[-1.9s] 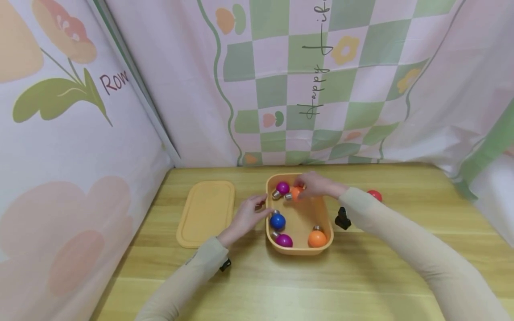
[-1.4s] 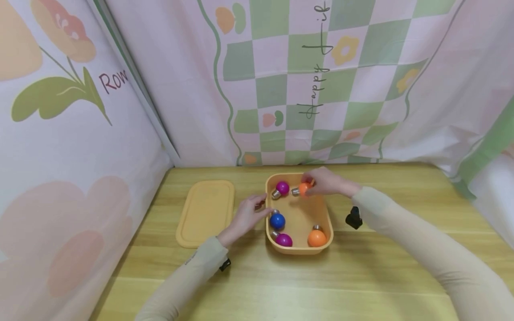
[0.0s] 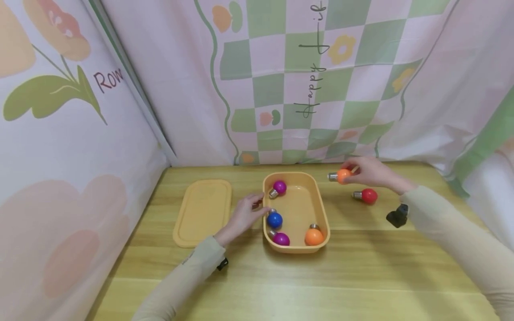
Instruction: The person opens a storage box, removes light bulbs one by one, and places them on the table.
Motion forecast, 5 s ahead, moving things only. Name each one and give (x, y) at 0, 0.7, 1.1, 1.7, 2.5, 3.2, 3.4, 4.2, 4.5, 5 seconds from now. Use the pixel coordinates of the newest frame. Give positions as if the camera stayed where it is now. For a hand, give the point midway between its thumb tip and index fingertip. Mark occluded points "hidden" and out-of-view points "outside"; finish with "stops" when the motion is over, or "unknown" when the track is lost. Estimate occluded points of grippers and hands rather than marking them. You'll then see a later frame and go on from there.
orange light bulb: (341, 177) (367, 178) (375, 180) (383, 182) (386, 189) (384, 193) stops
right hand: (351, 177) (377, 178) (386, 179) (393, 182) (395, 188) stops

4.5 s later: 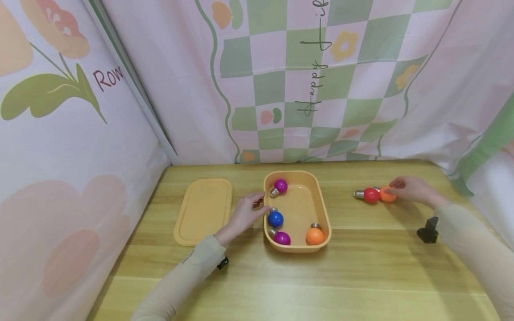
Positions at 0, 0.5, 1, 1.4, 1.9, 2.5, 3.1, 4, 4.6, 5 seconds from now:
right hand: (401, 189) (400, 188) (399, 185) (392, 180) (372, 178) (343, 178) (317, 177) (298, 181) (295, 184) (294, 187)

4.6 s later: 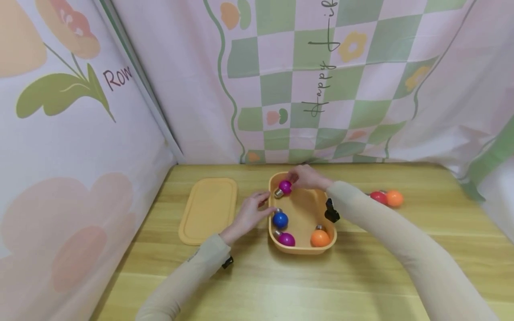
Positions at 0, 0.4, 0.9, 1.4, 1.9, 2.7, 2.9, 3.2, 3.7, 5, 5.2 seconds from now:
purple light bulb: (284, 188) (284, 189) (286, 193) (285, 194) (284, 195) (291, 193) (296, 191) (304, 186) (321, 179) (378, 179) (383, 180)
right hand: (301, 185) (299, 188) (299, 190) (298, 191) (296, 194) (303, 193) (307, 193) (315, 187) (333, 180) (390, 180) (396, 180)

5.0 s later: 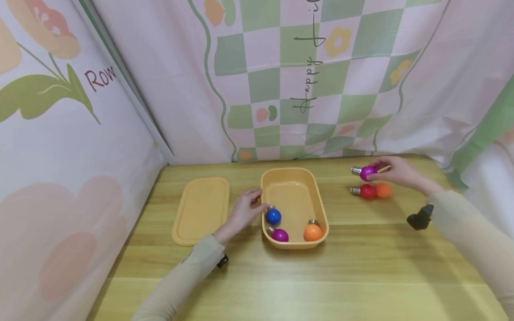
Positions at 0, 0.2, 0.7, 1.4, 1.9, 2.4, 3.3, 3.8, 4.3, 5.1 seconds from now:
purple light bulb: (366, 172) (372, 173) (384, 174) (393, 177) (399, 181) (399, 185) (398, 189) stops
right hand: (378, 173) (384, 173) (395, 174) (404, 178) (411, 181) (412, 184) (412, 187) (413, 187) (411, 187) (417, 182)

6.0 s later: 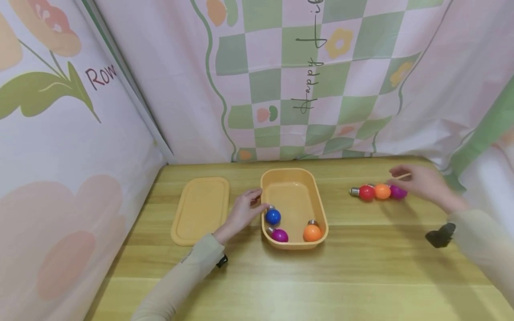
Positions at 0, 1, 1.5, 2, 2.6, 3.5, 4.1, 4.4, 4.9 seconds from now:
orange light bulb: (312, 232) (312, 232) (312, 232) (312, 232) (312, 232) (312, 232) (305, 230) (305, 229) (300, 228)
right hand: (398, 177) (358, 184) (339, 196) (327, 204) (318, 218) (321, 230) (314, 229) (315, 229) (311, 226)

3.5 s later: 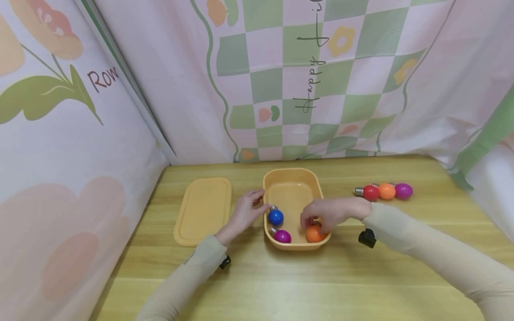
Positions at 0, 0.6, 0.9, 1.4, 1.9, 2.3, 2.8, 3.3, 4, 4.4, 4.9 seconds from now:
orange light bulb: (315, 233) (308, 230) (308, 230) (303, 228) (305, 216) (315, 207) (333, 200) (352, 200) (378, 204) (385, 207) (389, 206)
right hand: (324, 231) (317, 230) (318, 230) (314, 227) (315, 216) (325, 208) (342, 202) (363, 203) (388, 205) (395, 205) (398, 204)

